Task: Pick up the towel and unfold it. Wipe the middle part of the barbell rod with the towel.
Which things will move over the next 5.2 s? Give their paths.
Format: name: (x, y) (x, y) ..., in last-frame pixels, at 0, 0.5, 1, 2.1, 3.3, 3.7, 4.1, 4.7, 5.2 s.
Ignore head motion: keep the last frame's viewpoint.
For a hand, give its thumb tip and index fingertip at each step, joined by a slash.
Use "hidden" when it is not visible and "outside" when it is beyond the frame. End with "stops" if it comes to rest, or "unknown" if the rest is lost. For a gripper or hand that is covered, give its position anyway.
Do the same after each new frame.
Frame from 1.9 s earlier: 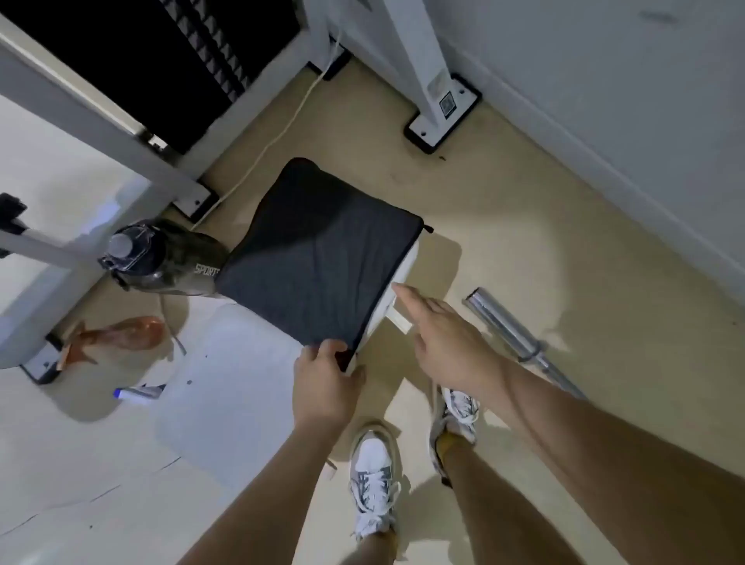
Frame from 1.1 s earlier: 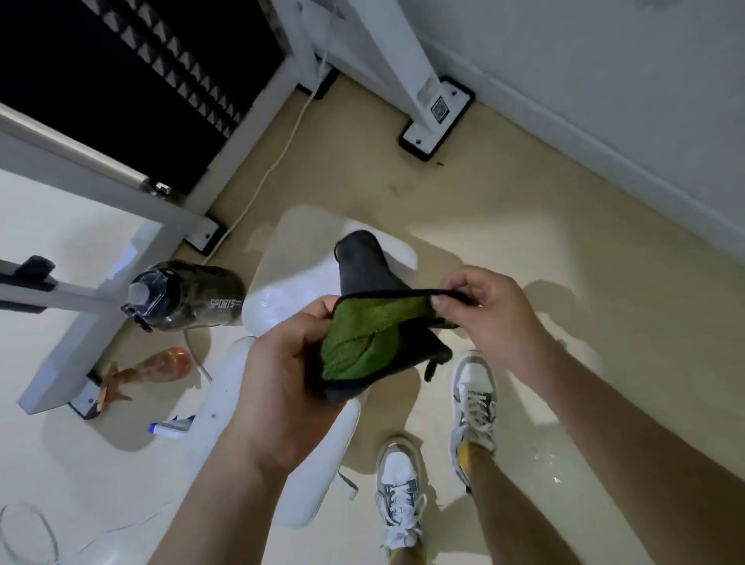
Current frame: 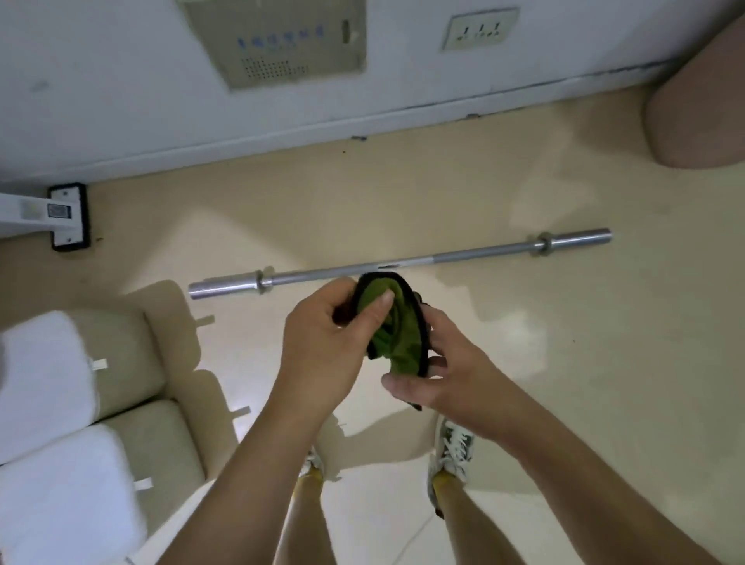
green and dark grey towel: (393, 326) (444, 299) (420, 302) (394, 296) (407, 295) (408, 296) (416, 295) (410, 295) (419, 292)
left hand: (394, 293)/(386, 308) (412, 301)/(433, 288) (400, 276)/(417, 273) (366, 273)/(369, 260) (385, 273)/(380, 254) (390, 266)/(382, 259) (383, 270)/(383, 262) (392, 261)/(394, 253) (389, 259)/(391, 254)
right hand: (381, 378)/(388, 318) (479, 302)/(462, 291) (418, 293)/(407, 283) (395, 285)/(388, 259) (408, 276)/(402, 252) (413, 274)/(409, 259) (428, 270)/(424, 254) (408, 265)/(409, 251) (424, 261)/(418, 249)

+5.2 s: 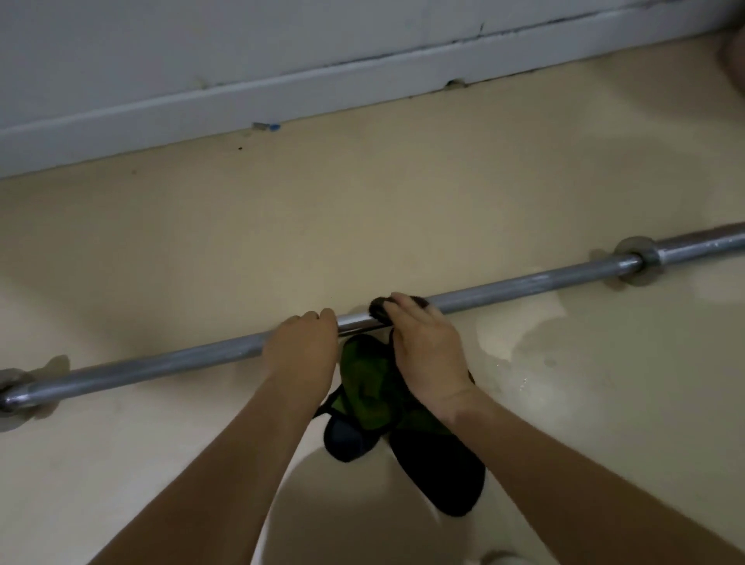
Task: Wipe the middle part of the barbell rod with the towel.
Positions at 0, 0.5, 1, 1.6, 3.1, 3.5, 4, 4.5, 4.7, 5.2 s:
green and dark grey towel: (393, 408) (403, 396) (431, 416) (456, 382) (501, 332) (466, 387) (466, 388) (485, 371) (468, 390) (472, 387)
steel barbell rod: (359, 320) (355, 312) (336, 321) (345, 320) (338, 308) (340, 314) (346, 343) (347, 347) (342, 329) (345, 328)
left hand: (317, 335)/(325, 323) (335, 333)/(324, 296) (382, 333)/(380, 292) (412, 355)/(414, 293) (390, 327)/(405, 294) (402, 294)/(410, 286) (409, 327)/(410, 321) (408, 335)/(409, 327) (399, 333)/(408, 324) (411, 327)/(421, 309)
right hand: (398, 333)/(383, 308) (409, 314)/(391, 291) (407, 324)/(394, 298) (522, 306)/(502, 274) (569, 268)/(559, 243) (432, 314)/(412, 281) (466, 338)/(447, 306) (539, 313)/(523, 289) (458, 323)/(445, 297) (464, 324)/(446, 293)

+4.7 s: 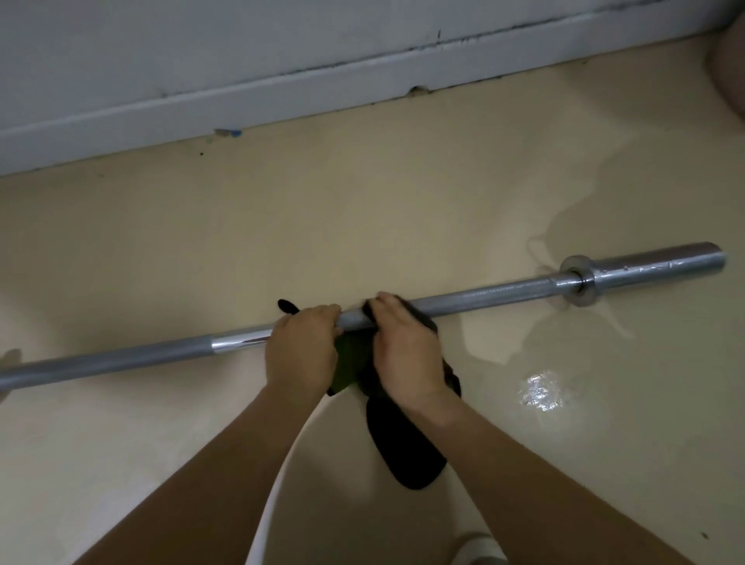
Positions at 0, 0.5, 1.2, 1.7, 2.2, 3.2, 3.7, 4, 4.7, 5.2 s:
green and dark grey towel: (387, 402) (390, 399) (389, 384) (413, 348) (417, 338) (367, 321) (371, 295) (425, 291) (457, 277) (448, 264)
steel barbell rod: (265, 334) (267, 334) (269, 315) (271, 290) (267, 269) (258, 263) (259, 247) (268, 241) (276, 238) (276, 220)
left hand: (326, 341)/(337, 332) (336, 336)/(351, 318) (353, 315)/(351, 295) (346, 313)/(344, 283) (345, 260)/(341, 238) (330, 245)/(330, 248) (317, 239)/(334, 224) (362, 261)/(354, 240) (387, 245)/(397, 217) (383, 220)/(401, 200)
right hand: (384, 334)/(375, 307) (391, 335)/(376, 303) (396, 316)/(386, 281) (428, 282)/(418, 254) (447, 260)/(444, 222) (397, 245)/(389, 218) (386, 245)/(381, 215) (471, 230)/(465, 202) (533, 213)/(529, 189) (496, 218)/(505, 182)

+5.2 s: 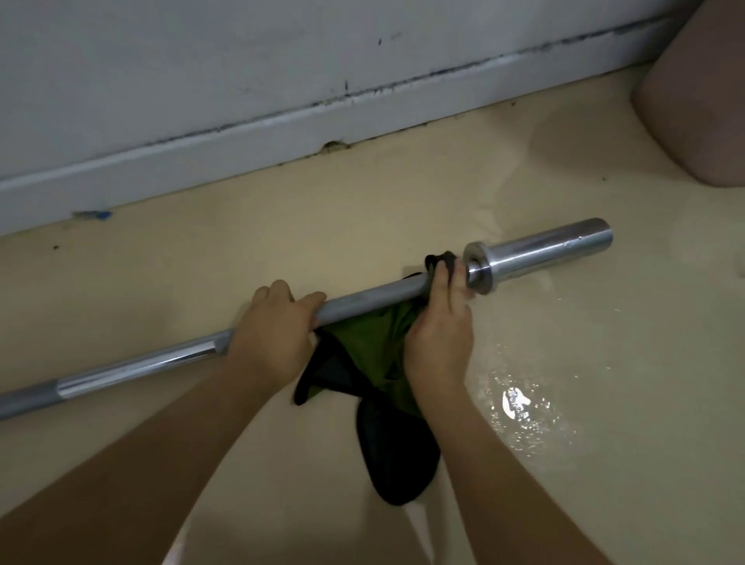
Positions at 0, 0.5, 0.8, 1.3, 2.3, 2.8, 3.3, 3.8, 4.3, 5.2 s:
green and dark grey towel: (384, 373) (351, 364) (338, 372) (300, 400) (348, 363) (311, 372) (295, 391) (183, 381) (104, 389) (68, 451)
steel barbell rod: (142, 365) (140, 343) (136, 348) (135, 359) (138, 344) (133, 341) (136, 336) (166, 307) (120, 315) (134, 364)
left hand: (299, 327)/(320, 296) (283, 306)/(288, 281) (284, 308)/(284, 282) (276, 313)/(283, 306) (253, 328)/(274, 276) (239, 296)/(242, 263) (274, 336)/(268, 282) (140, 336)/(134, 323) (84, 339)/(65, 352) (53, 390)/(64, 377)
right hand: (436, 309)/(441, 265) (383, 302)/(386, 254) (379, 300)/(369, 261) (311, 323)/(300, 299) (370, 300)/(353, 265) (240, 323)/(239, 287) (316, 291)/(312, 289) (254, 309)/(247, 286) (121, 353)/(126, 304) (90, 390)/(102, 370)

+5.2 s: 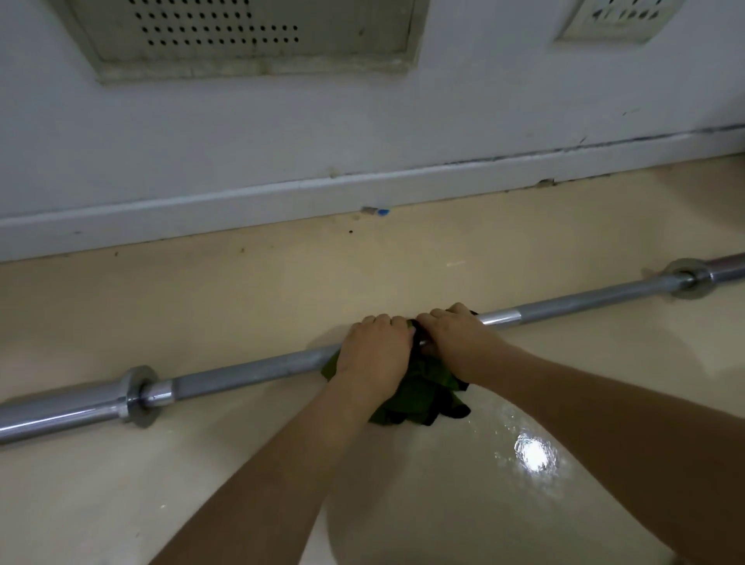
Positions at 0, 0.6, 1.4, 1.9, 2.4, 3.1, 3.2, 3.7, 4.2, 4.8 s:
green and dark grey towel: (413, 387) (441, 450) (407, 496) (332, 526) (344, 506) (356, 501) (338, 515) (368, 485) (368, 489) (368, 491)
steel barbell rod: (471, 323) (493, 379) (499, 415) (477, 421) (477, 408) (475, 406) (476, 405) (478, 390) (478, 373) (484, 372)
left hand: (404, 336)/(398, 329) (414, 430)/(399, 410) (243, 546)/(247, 500) outside outside outside outside outside/(153, 554) (263, 498)/(274, 458) (243, 505)/(293, 462)
right hand: (418, 341)/(418, 328) (442, 412)/(438, 389) (247, 558)/(234, 490) (169, 560)/(149, 529) (233, 519)/(210, 491) (244, 501)/(232, 470) (187, 540)/(164, 513) (301, 487)/(272, 451) (421, 419)/(396, 386) (385, 432)/(372, 427)

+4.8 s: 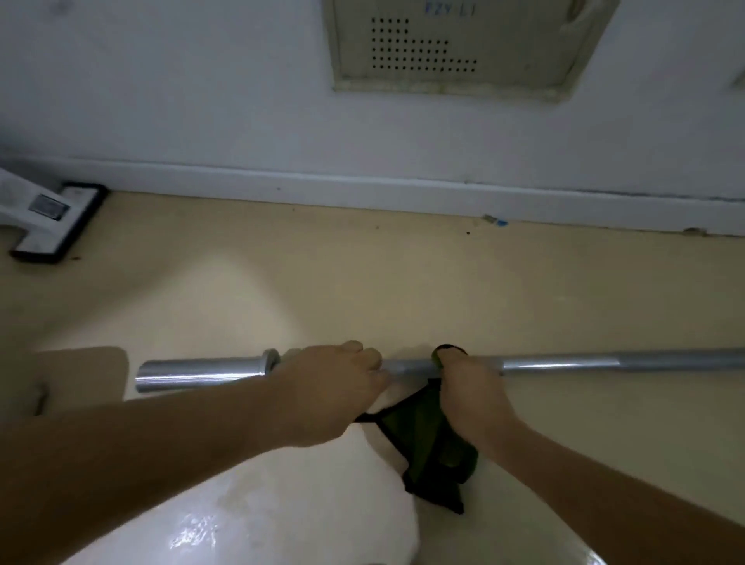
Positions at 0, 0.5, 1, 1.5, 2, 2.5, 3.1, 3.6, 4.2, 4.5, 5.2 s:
green and dark grey towel: (428, 433) (421, 462) (420, 423) (399, 409) (396, 409) (385, 443) (409, 415) (429, 413) (437, 395) (474, 391) (452, 399)
steel barbell rod: (561, 363) (565, 369) (533, 376) (502, 360) (496, 345) (526, 336) (550, 342) (558, 328) (553, 325) (554, 336) (561, 338)
left hand: (349, 380)/(386, 371) (383, 410)/(378, 372) (272, 433)/(272, 385) (266, 348)/(270, 368) (262, 344)/(267, 340) (264, 387)/(276, 343) (326, 376)/(329, 352) (341, 401)/(351, 345) (366, 346)/(363, 307) (352, 381)/(352, 336) (407, 360)/(404, 323)
right hand: (455, 396)/(446, 385) (400, 403)/(393, 383) (332, 445)/(326, 402) (303, 378)/(294, 375) (293, 367)/(290, 355) (310, 368)/(300, 342) (437, 365)/(428, 340) (479, 353)/(468, 328) (438, 352)/(436, 318) (539, 350)/(528, 325) (436, 345)/(417, 318)

